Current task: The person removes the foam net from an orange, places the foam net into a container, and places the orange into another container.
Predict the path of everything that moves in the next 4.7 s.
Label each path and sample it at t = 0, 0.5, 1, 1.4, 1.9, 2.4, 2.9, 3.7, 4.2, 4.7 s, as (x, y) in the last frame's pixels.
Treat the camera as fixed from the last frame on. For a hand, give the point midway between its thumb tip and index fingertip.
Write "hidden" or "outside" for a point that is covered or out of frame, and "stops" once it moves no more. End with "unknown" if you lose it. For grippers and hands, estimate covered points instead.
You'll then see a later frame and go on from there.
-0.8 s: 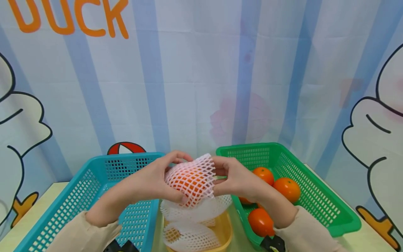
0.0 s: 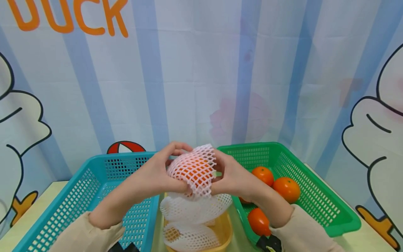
orange: (193, 174) (197, 173) (203, 172) (206, 170) (216, 162) (233, 152) (247, 147) (265, 160) (289, 183) (297, 199)
white foam net: (193, 172) (195, 170) (198, 169) (199, 167) (201, 163) (198, 164) (203, 203) (201, 211) (199, 205) (198, 202)
left hand: (192, 166) (192, 164) (186, 167) (181, 168) (183, 167) (183, 166) (187, 205) (187, 216) (186, 202) (183, 193)
right hand: (199, 168) (202, 166) (206, 165) (210, 161) (219, 154) (233, 145) (246, 141) (261, 153) (279, 174) (284, 188)

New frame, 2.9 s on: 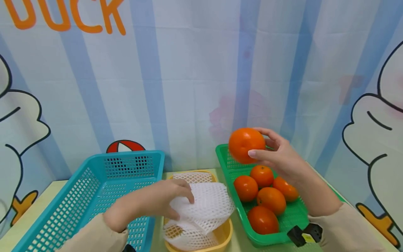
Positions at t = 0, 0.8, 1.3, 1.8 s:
orange: (247, 146) (265, 158) (289, 181) (297, 197)
white foam net: (203, 202) (201, 210) (199, 204) (197, 201)
left hand: (187, 204) (186, 215) (185, 201) (182, 192)
right hand: (245, 140) (260, 152) (278, 172) (284, 187)

